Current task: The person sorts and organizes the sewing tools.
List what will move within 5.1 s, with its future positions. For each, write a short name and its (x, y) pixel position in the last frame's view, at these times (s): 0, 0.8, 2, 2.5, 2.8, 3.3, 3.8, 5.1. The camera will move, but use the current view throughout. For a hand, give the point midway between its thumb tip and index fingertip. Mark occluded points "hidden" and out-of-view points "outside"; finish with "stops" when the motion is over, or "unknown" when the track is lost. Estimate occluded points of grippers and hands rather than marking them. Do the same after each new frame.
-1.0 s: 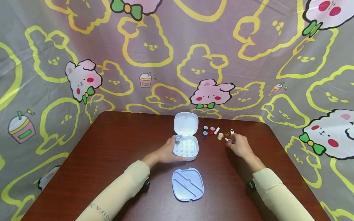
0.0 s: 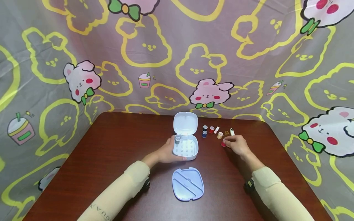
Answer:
pink thread spool: (223, 144) (213, 144) (200, 142) (192, 141) (190, 140) (187, 139) (184, 139) (182, 142)
right hand: (224, 141) (213, 141) (200, 139) (192, 138) (189, 137) (186, 136) (182, 137) (181, 140)

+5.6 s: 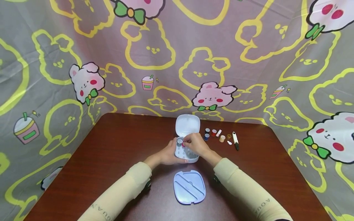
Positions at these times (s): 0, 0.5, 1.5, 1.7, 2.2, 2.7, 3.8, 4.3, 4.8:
right hand: (182, 143) (182, 144) (185, 144) (186, 144) (192, 142) (199, 139) (206, 137) stops

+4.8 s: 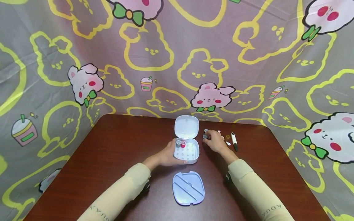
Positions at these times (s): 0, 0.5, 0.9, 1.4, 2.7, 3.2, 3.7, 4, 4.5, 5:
blue thread spool: (205, 138) (204, 139) (203, 140) (202, 141) (199, 141) (198, 141) (196, 140) (194, 140) (193, 140) (190, 141)
right hand: (204, 138) (204, 138) (204, 138) (203, 138) (201, 138) (199, 138) (197, 137) (195, 137) (193, 138) (191, 138)

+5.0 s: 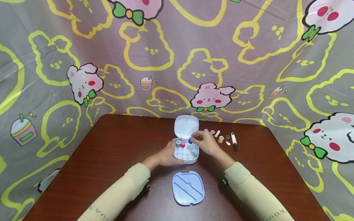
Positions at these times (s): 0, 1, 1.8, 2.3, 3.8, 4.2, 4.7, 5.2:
right hand: (191, 138) (187, 140) (187, 141) (188, 142) (186, 144) (186, 145) (188, 144) (191, 144)

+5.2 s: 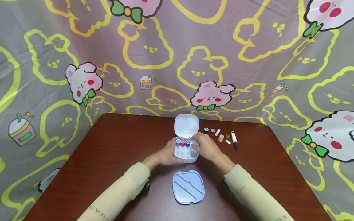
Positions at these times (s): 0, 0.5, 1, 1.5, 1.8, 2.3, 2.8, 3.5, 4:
right hand: (191, 143) (195, 144) (203, 143) (212, 141) (218, 140) (221, 137) (222, 135) (220, 136) (219, 137)

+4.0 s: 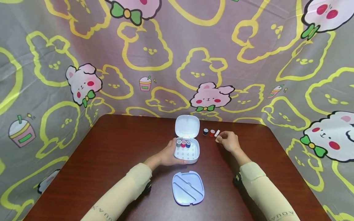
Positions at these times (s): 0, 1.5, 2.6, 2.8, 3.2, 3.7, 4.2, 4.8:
beige thread spool: (218, 140) (209, 140) (203, 141) (202, 141) (200, 142) (198, 141) (196, 142) (192, 143)
right hand: (218, 137) (210, 138) (204, 139) (203, 140) (201, 139) (200, 139) (197, 140) (193, 141)

